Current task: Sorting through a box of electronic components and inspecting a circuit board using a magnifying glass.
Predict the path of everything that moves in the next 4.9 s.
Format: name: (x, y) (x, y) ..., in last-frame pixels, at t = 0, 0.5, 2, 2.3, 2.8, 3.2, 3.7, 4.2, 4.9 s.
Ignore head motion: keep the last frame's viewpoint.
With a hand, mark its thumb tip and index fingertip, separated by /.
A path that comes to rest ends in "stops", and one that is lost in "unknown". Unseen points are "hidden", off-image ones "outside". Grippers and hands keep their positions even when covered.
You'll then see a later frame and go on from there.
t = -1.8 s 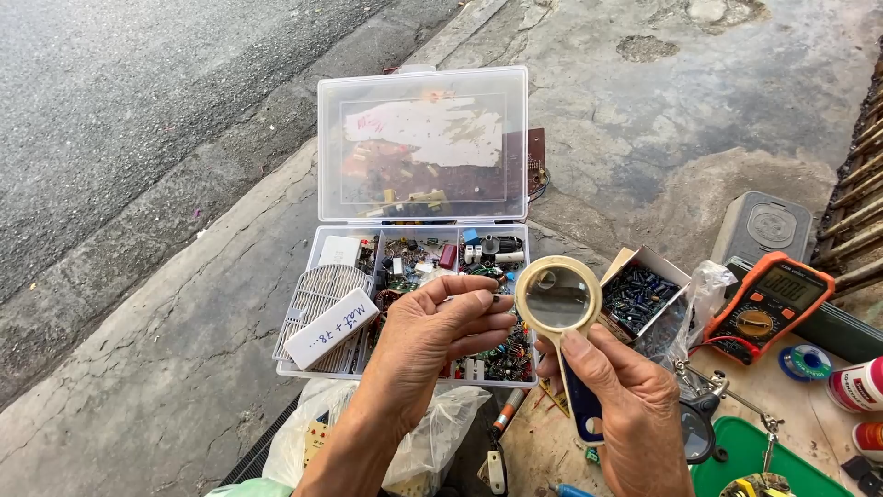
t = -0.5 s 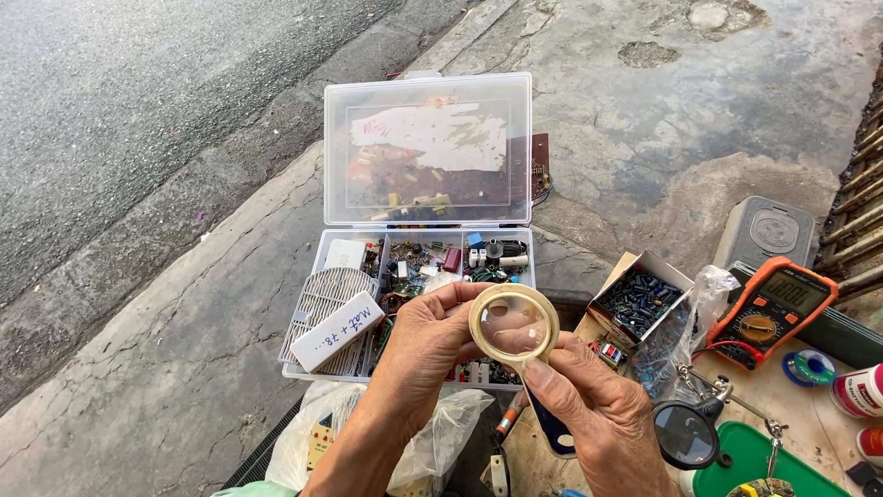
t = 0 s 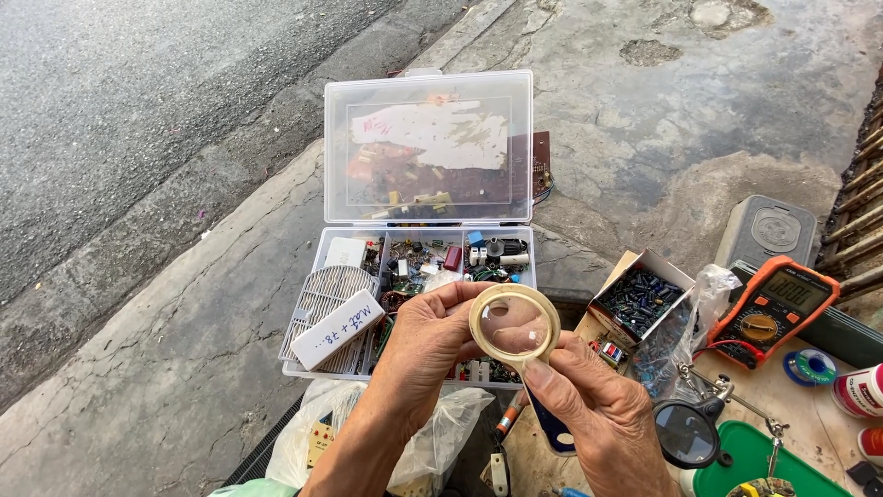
cream magnifying glass with blue handle: (526, 356) (535, 354) (661, 376) stops
tiny black electronic component: (498, 311) hidden (660, 344) (658, 347) (655, 347) (657, 347) (657, 345) (658, 346) (656, 338)
left hand: (496, 305)/(504, 300) (503, 305)/(510, 297) (661, 316)/(649, 305) (656, 318)/(646, 307) (656, 318)/(645, 305) (657, 319)/(646, 305) (654, 326)/(642, 304) (654, 318)/(647, 302) (651, 339)/(644, 304)
right hand: (533, 378)/(509, 359) (547, 378)/(524, 366) (676, 397)/(658, 343) (672, 398)/(657, 343) (668, 397)/(657, 339) (665, 397)/(654, 340) (672, 397)/(659, 341) (673, 397)/(660, 336) (667, 408)/(655, 352)

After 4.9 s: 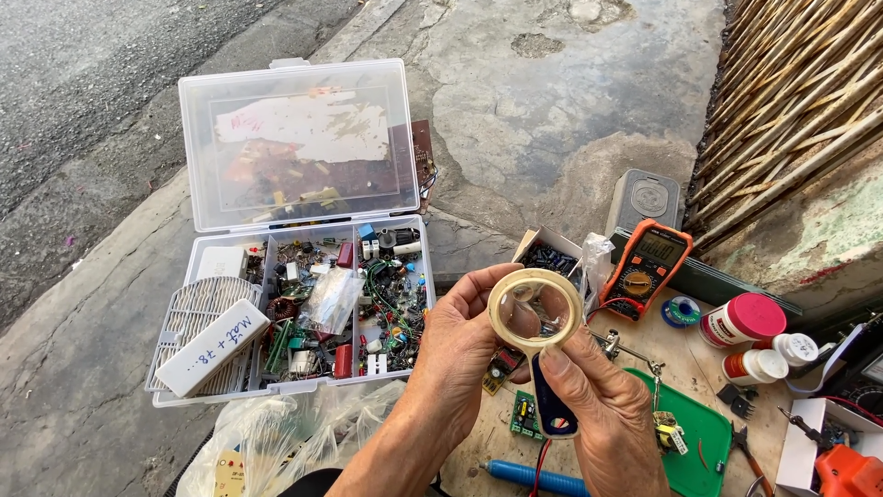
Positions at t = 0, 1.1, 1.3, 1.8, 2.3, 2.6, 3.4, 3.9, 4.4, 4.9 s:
cream magnifying glass with blue handle: (539, 342) (543, 344) (543, 344) (543, 343) (542, 343) (543, 344) (544, 344) (543, 345) (541, 345) (596, 319)
right hand: (548, 368)/(537, 320) (553, 367)/(541, 320) (555, 368)/(540, 321) (553, 368)/(539, 320) (555, 369)/(541, 321) (555, 368)/(541, 322) (555, 369)/(542, 318) (555, 368)/(541, 319) (554, 370)/(540, 320) (603, 335)/(578, 292)

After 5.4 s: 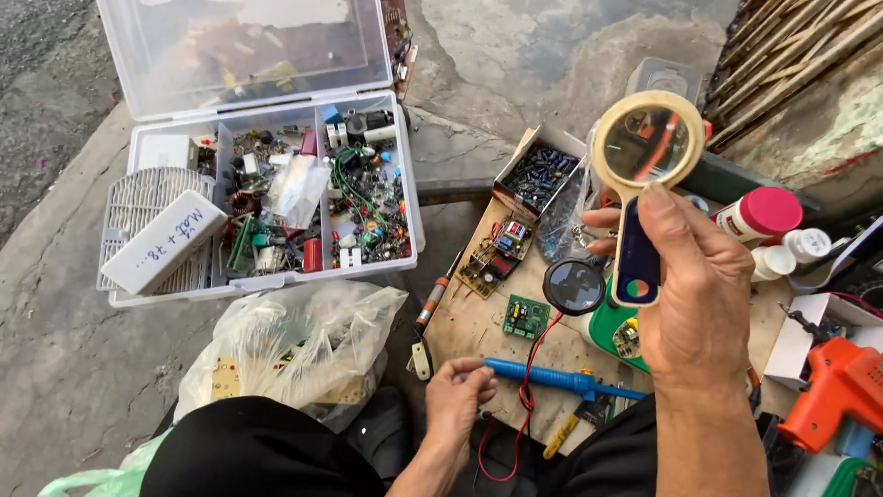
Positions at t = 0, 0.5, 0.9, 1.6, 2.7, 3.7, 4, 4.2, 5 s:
cream magnifying glass with blue handle: (644, 185) (639, 192) (630, 194) (560, 157) (552, 111) (545, 121) (541, 117) (541, 119) (538, 128)
tangled green wire: (352, 173) (352, 173) (352, 173) (352, 173) (352, 173) (352, 156) (352, 150) (323, 146) hidden
left hand: (486, 373)/(482, 366) (472, 333)/(467, 327) (451, 334)/(451, 324) (290, 239)/(288, 212) (362, 185)/(348, 155) (375, 181)/(368, 171) (375, 179)/(367, 178) (319, 152)/(309, 164) (368, 198)/(355, 173)
right hand: (651, 199)/(622, 182) (653, 207)/(614, 201) (648, 210)/(611, 198) (559, 188)/(533, 157) (549, 125)/(535, 105) (541, 134)/(529, 113) (537, 132)/(524, 113) (537, 134)/(523, 114) (536, 142)/(524, 124)

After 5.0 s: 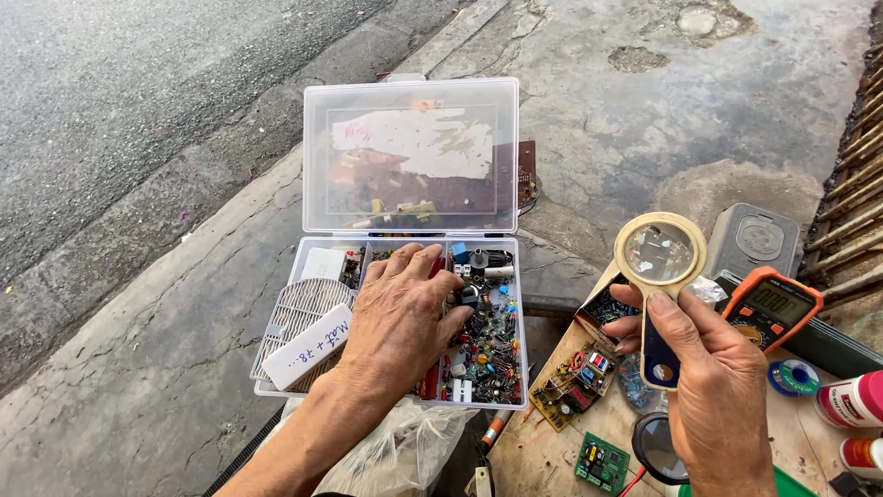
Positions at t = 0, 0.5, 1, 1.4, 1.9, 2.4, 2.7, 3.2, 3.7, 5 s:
cream magnifying glass with blue handle: (660, 287) (656, 290) (659, 288) (656, 287) (646, 288) stops
left hand: (466, 316)/(456, 289) (467, 318)/(466, 294) (487, 274)/(486, 265) (441, 303)/(448, 294) (459, 326)/(454, 294) (457, 342)/(466, 320) (450, 341)/(464, 314) (444, 320)/(455, 271) (434, 355)/(447, 333) (440, 364)/(473, 337)
right hand: (658, 304)/(642, 276) (653, 306)/(637, 276) (657, 303)/(638, 278) (655, 304)/(635, 277) (645, 307)/(626, 282) stops

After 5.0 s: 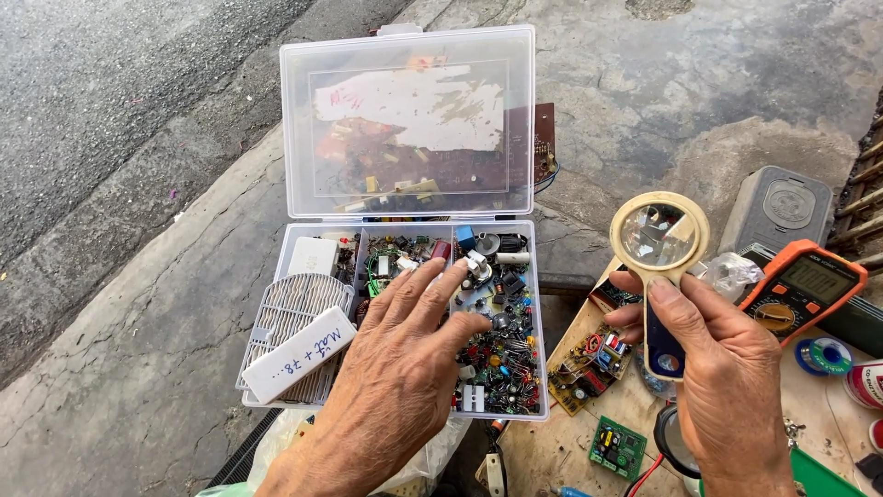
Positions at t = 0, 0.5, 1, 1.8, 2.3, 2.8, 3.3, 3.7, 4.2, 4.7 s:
left hand: (441, 358)/(477, 329) (434, 358)/(454, 318) (440, 367)/(466, 320) (457, 364)/(467, 345) (463, 350)/(475, 328) (473, 333)/(469, 321) (481, 340)/(481, 315) (472, 343)/(468, 318) (461, 341)/(457, 317) (462, 337)/(455, 326)

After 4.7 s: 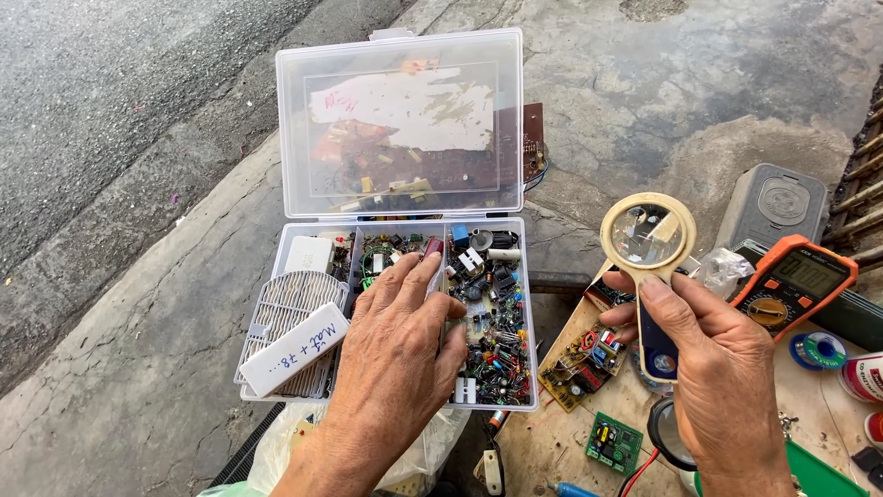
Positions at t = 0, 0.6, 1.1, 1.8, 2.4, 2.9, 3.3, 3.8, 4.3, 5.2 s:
cream magnifying glass with blue handle: (651, 273) (650, 274) (651, 274) (630, 277) (627, 282) (614, 289) (603, 291) (562, 310) (520, 338) (525, 323)
left hand: (460, 335)/(453, 324) (450, 311)/(445, 303) (463, 323)/(452, 318) (454, 318)/(448, 315) (461, 306)/(453, 304) (474, 276)/(486, 266) (470, 276)/(479, 268) (479, 278)/(490, 256) (474, 273)/(484, 250) (493, 276)/(485, 242)
right hand: (654, 290)/(630, 268) (651, 292)/(629, 266) (651, 292)/(630, 267) (630, 291)/(608, 269) (627, 297)/(604, 275) (618, 306)/(589, 278) (610, 308)/(577, 284) (582, 328)/(539, 305) (539, 355)/(497, 332) (543, 343)/(510, 313)

